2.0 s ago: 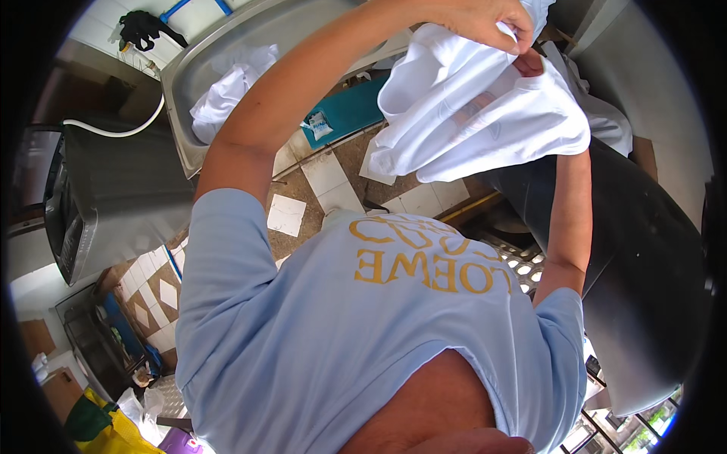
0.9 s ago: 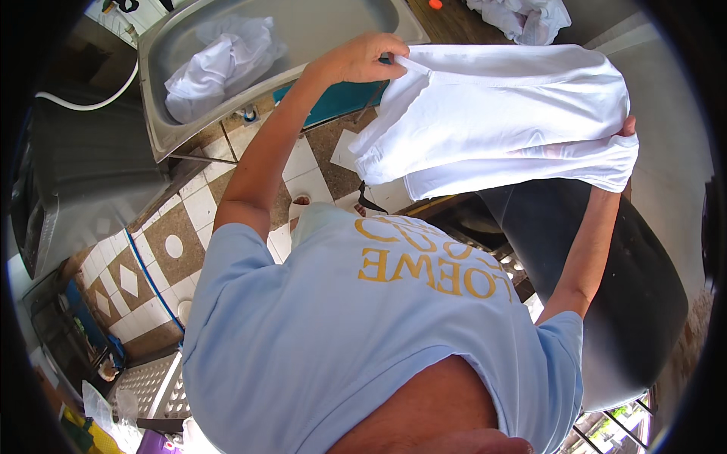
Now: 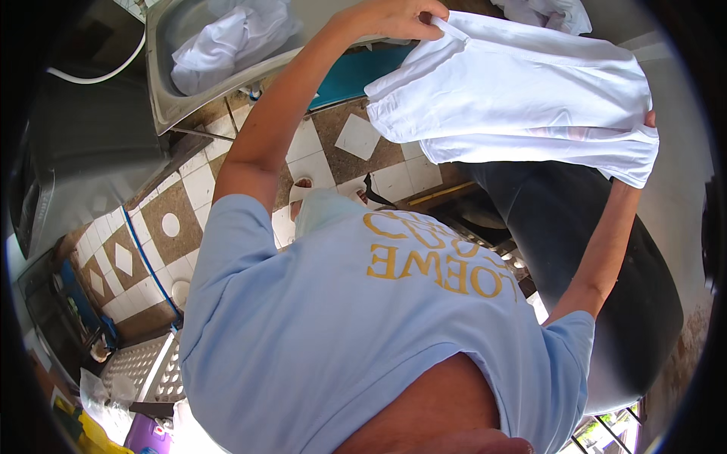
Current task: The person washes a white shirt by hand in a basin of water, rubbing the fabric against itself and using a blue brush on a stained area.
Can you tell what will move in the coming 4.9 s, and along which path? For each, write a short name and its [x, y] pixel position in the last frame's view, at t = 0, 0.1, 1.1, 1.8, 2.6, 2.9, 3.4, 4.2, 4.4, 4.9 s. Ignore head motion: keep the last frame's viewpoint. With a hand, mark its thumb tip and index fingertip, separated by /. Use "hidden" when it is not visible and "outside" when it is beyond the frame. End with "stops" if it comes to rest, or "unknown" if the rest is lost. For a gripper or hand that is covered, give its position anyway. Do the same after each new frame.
white T-shirt with colorful logo: [517, 96] [515, 96] [532, 85] [503, 120] [454, 107] [448, 104] [430, 114] [465, 144] [423, 121] [414, 108]
left hand: [432, 35]/[424, 26] [435, 33]/[426, 24] [433, 39]/[439, 28] [452, 23]/outside [383, 2]/outside outside [364, 89]/[422, 33] [366, 229]/[408, 212] [316, 87]/[364, 74] outside
right hand: [649, 109]/[626, 92] [649, 108]/[627, 91] [661, 103]/[614, 54] [551, 134]/[550, 102] [548, 137]/[533, 125] [554, 152]/[524, 145] [536, 124]/[521, 122] [552, 116]/[540, 110] [566, 123]/[542, 121] [528, 120]/[497, 125]

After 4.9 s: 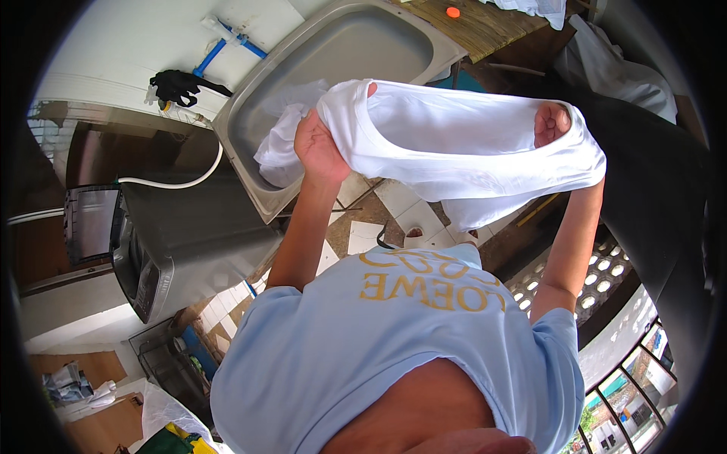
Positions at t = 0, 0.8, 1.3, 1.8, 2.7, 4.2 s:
white T-shirt with colorful logo: [460, 153] [476, 137] [487, 138] [493, 120] [433, 111] [417, 89]
left hand: [310, 108]/[353, 83] [357, 105]/[358, 86] [386, 124]/[385, 96] [479, 153]/[480, 126] [367, 9]/[384, 18] [327, 4]/outside
right hand: [561, 115]/[543, 130] [552, 91]/[551, 78] [517, 103]/[527, 72] [474, 108]/[470, 68] [486, 152]/[484, 136] [448, 183]/[452, 174]

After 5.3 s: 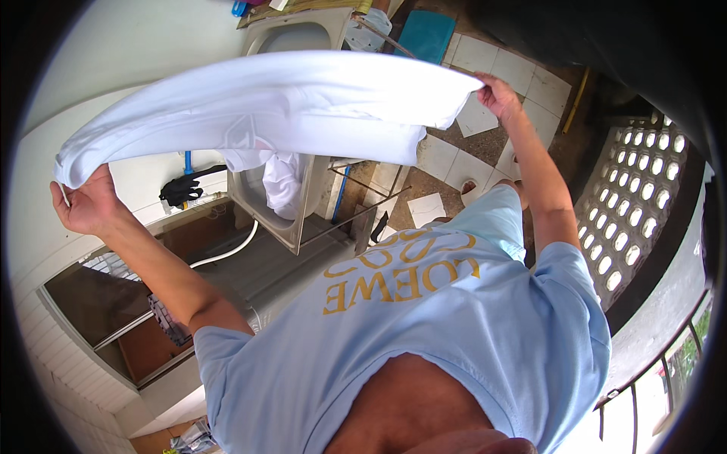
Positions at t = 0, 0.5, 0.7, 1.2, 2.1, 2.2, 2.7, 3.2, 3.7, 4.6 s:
white T-shirt with colorful logo: [284, 108] [288, 61] [286, 55] [295, 65] [334, 27] [337, 23] [285, 72] [205, 124] [276, 95] [299, 91]
left hand: [59, 193]/[60, 158] [52, 169]/[59, 142] [52, 169]/[60, 139] [57, 158]/[67, 133] [290, 140]/[289, 113] [323, 175]/[322, 131] [271, 49]/[220, 30] [146, 83]/[157, 77] [248, 82]/[243, 77] [289, 80]/[289, 75]
right hand: [478, 75]/[472, 72] outside outside outside outside unknown

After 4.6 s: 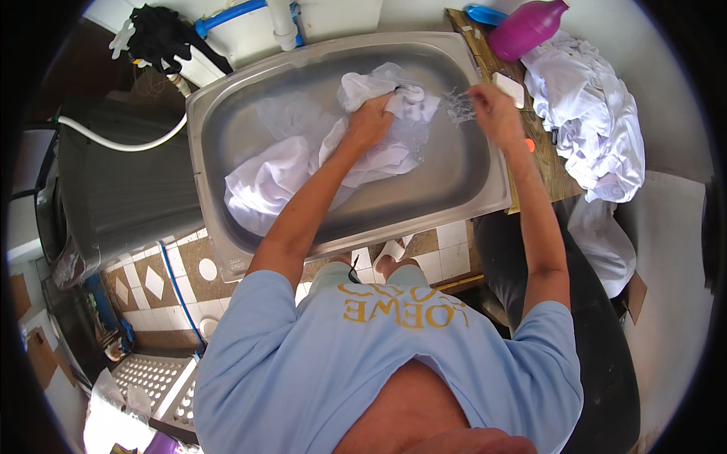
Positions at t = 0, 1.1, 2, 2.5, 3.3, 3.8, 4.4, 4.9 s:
white T-shirt with colorful logo: [384, 125] [370, 122] [370, 126] [377, 117] [401, 114] [375, 130] [385, 113] [371, 123]
white soap bar: [510, 90] [403, 85] [393, 89] [410, 75] [499, 82] stops
left hand: [398, 111]/[398, 100] [372, 88]/[385, 77] [358, 85]/[392, 74] [392, 89]/[407, 86] [387, 100]/[384, 85] [363, 125]/[354, 101] [451, 118]/[441, 115] [390, 73]/[380, 82]
right hand: [476, 105]/[469, 91] [393, 85]/[401, 73] [375, 96]/[376, 83] [399, 80]/[403, 69] [445, 51]/[425, 50] [386, 91]/[389, 83] [417, 88]/[399, 82] [391, 76]/[368, 80]

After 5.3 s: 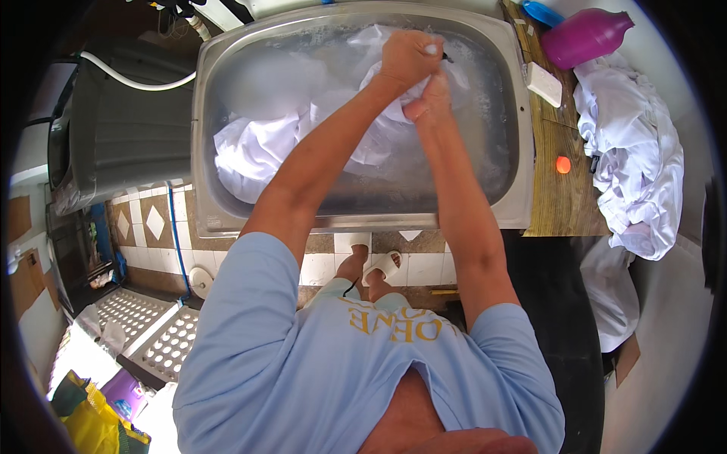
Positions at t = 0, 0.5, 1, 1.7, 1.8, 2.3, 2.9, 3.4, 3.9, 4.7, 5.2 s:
white T-shirt with colorful logo: [392, 100] [415, 88] [407, 96] [414, 101] [419, 102] [394, 93] [396, 91] [417, 105] [423, 93] [383, 77] [415, 87]
left hand: [447, 51]/[430, 59] [432, 40]/[419, 40] [505, 116]/[497, 109] [442, 52]/[425, 51] [447, 54]/[433, 57] [373, 108]/[369, 99] [458, 81]/[450, 78] [423, 65]/[407, 57] [396, 93]/[386, 79] [463, 57]/[449, 67] [486, 12]/[451, 15]
right hand: [442, 53]/[413, 50] [478, 41]/[465, 39] [446, 58]/[430, 61] [442, 70]/[436, 61] [454, 78]/[443, 62] [434, 86]/[432, 79] [435, 63]/[417, 59] [437, 87]/[444, 53] [477, 52]/[463, 45] [447, 50]/[434, 48] [438, 60]/[436, 50]

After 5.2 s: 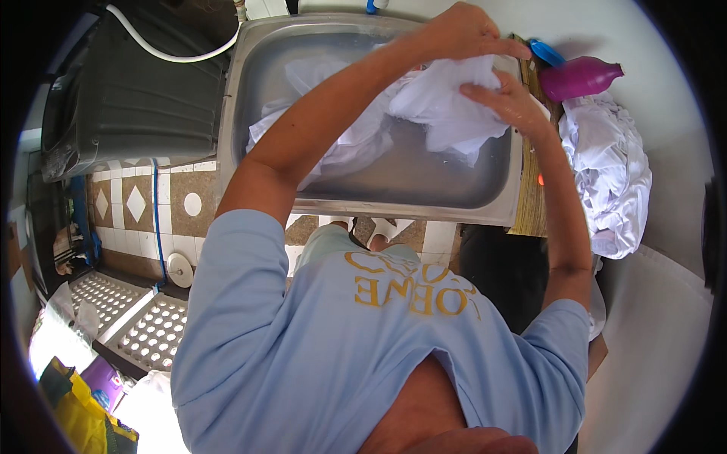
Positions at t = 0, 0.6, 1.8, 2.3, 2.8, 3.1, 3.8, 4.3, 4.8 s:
white T-shirt with colorful logo: [443, 104] [463, 104] [449, 119] [448, 121] [420, 101] [442, 112] [427, 126] [435, 119] [442, 121]
left hand: [511, 58]/[480, 52] [480, 51]/[490, 51] [467, 73]/[443, 59] [418, 108]/[421, 96] [481, 114]/[470, 110] [460, 124]/[453, 119] [397, 91]/[381, 95] [466, 127]/[463, 118] [386, 103]/[376, 97]
right hand: [469, 88]/[463, 77] [554, 90]/[537, 85] [516, 127]/[505, 110] [506, 123]/[494, 107] [470, 101]/[459, 92] [488, 106]/[476, 96] [464, 161]/[476, 147] [473, 113]/[477, 98] [472, 78]/[473, 76]

